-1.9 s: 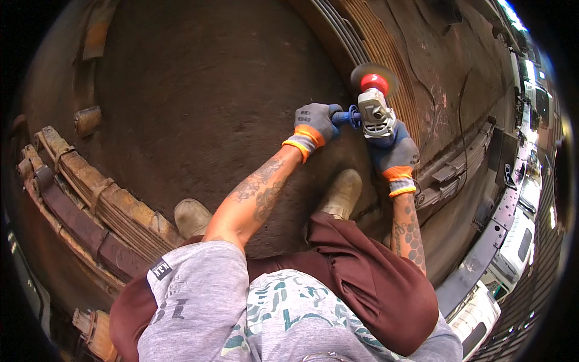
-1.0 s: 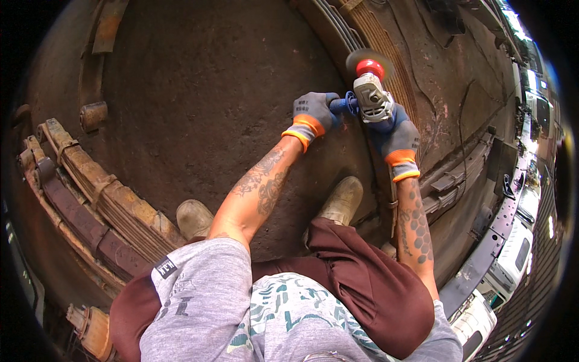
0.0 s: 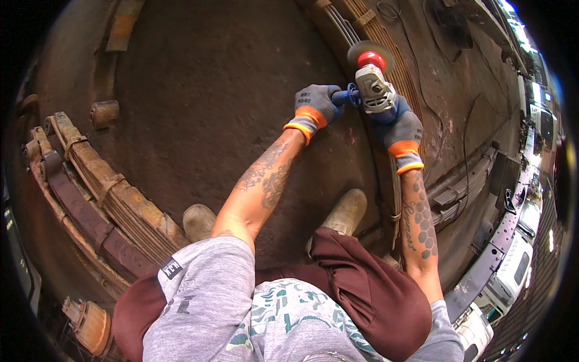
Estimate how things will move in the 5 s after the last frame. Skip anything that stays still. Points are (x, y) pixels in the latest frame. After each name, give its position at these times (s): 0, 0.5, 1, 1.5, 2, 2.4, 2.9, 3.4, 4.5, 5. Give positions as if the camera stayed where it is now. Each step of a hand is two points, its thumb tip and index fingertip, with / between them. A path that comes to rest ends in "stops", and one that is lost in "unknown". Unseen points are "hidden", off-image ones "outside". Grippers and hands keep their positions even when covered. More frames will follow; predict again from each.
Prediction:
angle grinder with red wire cup brush: (373, 88) (385, 107) (382, 100) (379, 100) (381, 93) (379, 93) (375, 85) (372, 78) (371, 147) (371, 190)
left hand: (341, 102)/(340, 99) (349, 117)/(347, 113) (349, 113)/(345, 110) (349, 118)/(345, 113) (347, 112)/(343, 107) (344, 111)/(342, 105) (343, 108)/(340, 99) (339, 102)/(336, 92) (343, 158)/(338, 154) (341, 194)/(340, 188)
right hand: (372, 113)/(387, 99) (380, 132)/(396, 119) (382, 128)/(397, 114) (383, 130)/(399, 113) (386, 128)/(400, 110) (387, 127)/(398, 107) (386, 122)/(397, 100) (384, 114)/(394, 94) (374, 172)/(387, 159) (367, 208)/(377, 194)

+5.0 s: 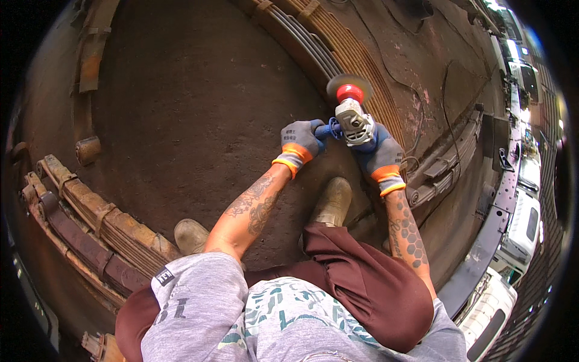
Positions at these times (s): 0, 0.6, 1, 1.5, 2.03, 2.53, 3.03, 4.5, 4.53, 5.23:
angle grinder with red wire cup brush: (353, 121) (361, 141) (348, 122) (339, 108) (333, 99) (324, 90) (314, 80) (351, 112) (353, 117) (381, 166)
left hand: (325, 134)/(323, 130) (327, 151)/(328, 145) (319, 134)/(317, 132) (315, 126)/(311, 121) (309, 118)/(304, 114) (297, 111)/(295, 109) (292, 102)/(288, 101) (319, 123)/(319, 117) (320, 127)/(319, 121) (348, 172)/(350, 166)
right hand: (354, 138)/(361, 124) (357, 160)/(369, 143) (351, 144)/(359, 128) (346, 130)/(355, 117) (340, 120)/(350, 109) (331, 113)/(343, 97) (327, 102)/(335, 84) (350, 133)/(364, 122) (350, 138)/(364, 127) (373, 182)/(387, 168)

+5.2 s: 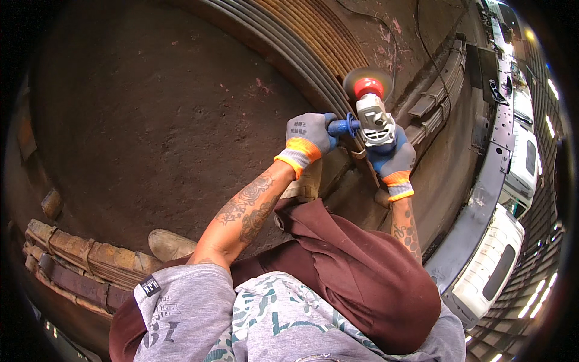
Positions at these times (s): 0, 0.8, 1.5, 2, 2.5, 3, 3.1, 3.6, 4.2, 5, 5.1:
angle grinder with red wire cup brush: (374, 119) (353, 126) (337, 117) (339, 111) (334, 103) (318, 82) (318, 78) (328, 71) (303, 44) (319, 55) (318, 51)
left hand: (333, 132)/(335, 124) (317, 141)/(318, 133) (305, 137)/(303, 130) (305, 132)/(301, 125) (297, 127)/(297, 120) (284, 108)/(283, 103) (284, 103)/(283, 98) (290, 91)/(289, 86) (268, 72)/(265, 76) (266, 74)/(268, 74) (265, 72)/(268, 73)
right hand: (367, 140)/(382, 121) (351, 148)/(365, 122) (338, 141)/(351, 116) (335, 136)/(349, 111) (335, 131)/(347, 103) (327, 109)/(337, 88) (326, 104)/(337, 86) (332, 103)/(348, 84) (322, 82)/(337, 61) (318, 80)/(338, 55) (318, 78)/(339, 53)

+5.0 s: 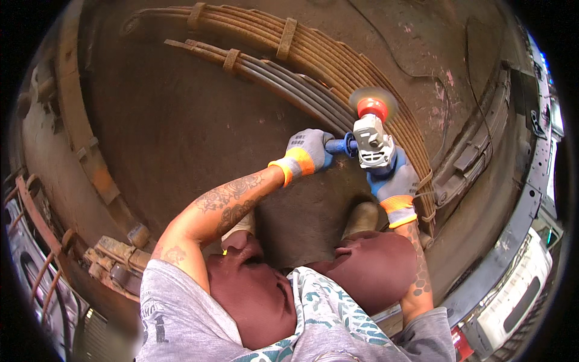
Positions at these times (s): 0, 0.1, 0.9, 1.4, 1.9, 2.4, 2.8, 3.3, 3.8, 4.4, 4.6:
angle grinder with red wire cup brush: (372, 139) (371, 135) (376, 142) (363, 139) (368, 132) (397, 119) (400, 98) (409, 103) (380, 131) (357, 118) (362, 126)
left hand: (329, 152)/(330, 150) (328, 150)/(330, 149) (344, 162)/(343, 157) (340, 159)/(339, 156) (343, 154)/(344, 149) (361, 152)/(363, 145) (362, 137)/(364, 129) (363, 139)/(364, 135) (344, 152)/(345, 148) (329, 139)/(326, 139) (338, 143)/(330, 144)
right hand: (370, 164)/(387, 143) (370, 163)/(388, 142) (385, 172)/(399, 151) (383, 171)/(395, 148) (388, 164)/(396, 141) (400, 154)/(411, 129) (412, 133)/(418, 105) (416, 136)/(418, 107) (390, 163)/(401, 137) (371, 153)/(384, 135) (377, 160)/(390, 139)

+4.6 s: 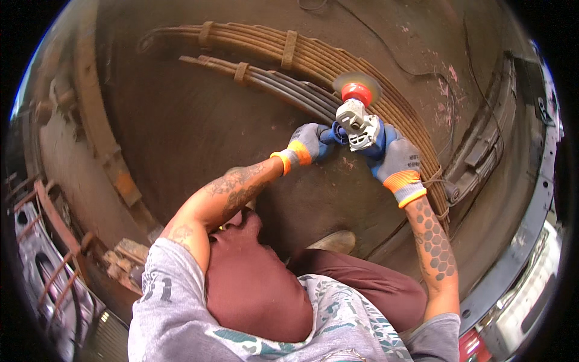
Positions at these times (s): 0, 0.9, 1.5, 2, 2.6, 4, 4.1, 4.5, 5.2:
angle grinder with red wire cup brush: (356, 123) (370, 138) (370, 135) (370, 136) (376, 139) (365, 125) (366, 125) (365, 123) (361, 119)
left hand: (336, 143)/(328, 144) (348, 155)/(346, 150) (340, 147)/(340, 144) (344, 151)/(346, 144) (349, 152)/(349, 144) (336, 145)/(340, 140) stops
right hand: (374, 155)/(385, 132) (380, 164)/(393, 141) (373, 158)/(386, 134) (380, 160)/(391, 135) (380, 164)/(393, 138) (373, 154)/(387, 127) (373, 154)/(386, 126) (370, 150)/(383, 122) (373, 151)/(385, 121)

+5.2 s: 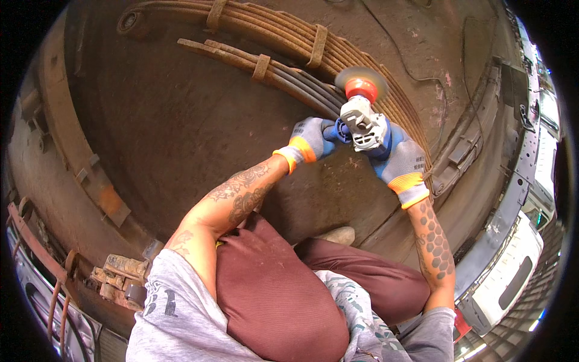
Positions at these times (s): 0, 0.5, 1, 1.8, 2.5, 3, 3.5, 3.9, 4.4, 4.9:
angle grinder with red wire cup brush: (362, 122) (359, 130) (377, 148) (365, 138) (368, 131) (370, 134) (372, 134) (375, 137) (378, 138) (384, 146)
left hand: (333, 143)/(336, 137) (336, 145)/(334, 140) (346, 153)/(349, 145) (344, 150)/(345, 142) (343, 146)/(345, 141) (342, 147)/(346, 140) (341, 145)/(342, 140) (339, 145)/(341, 143) (344, 144)/(344, 142) (351, 151)/(349, 150)
right hand: (372, 155)/(387, 127) (372, 159)/(385, 133) (375, 169)/(392, 147) (376, 169)/(389, 149) (378, 165)/(392, 146) (376, 164)/(391, 147) (375, 160)/(390, 142) (375, 158)/(387, 139) (376, 159)/(391, 140) (379, 168)/(395, 150)

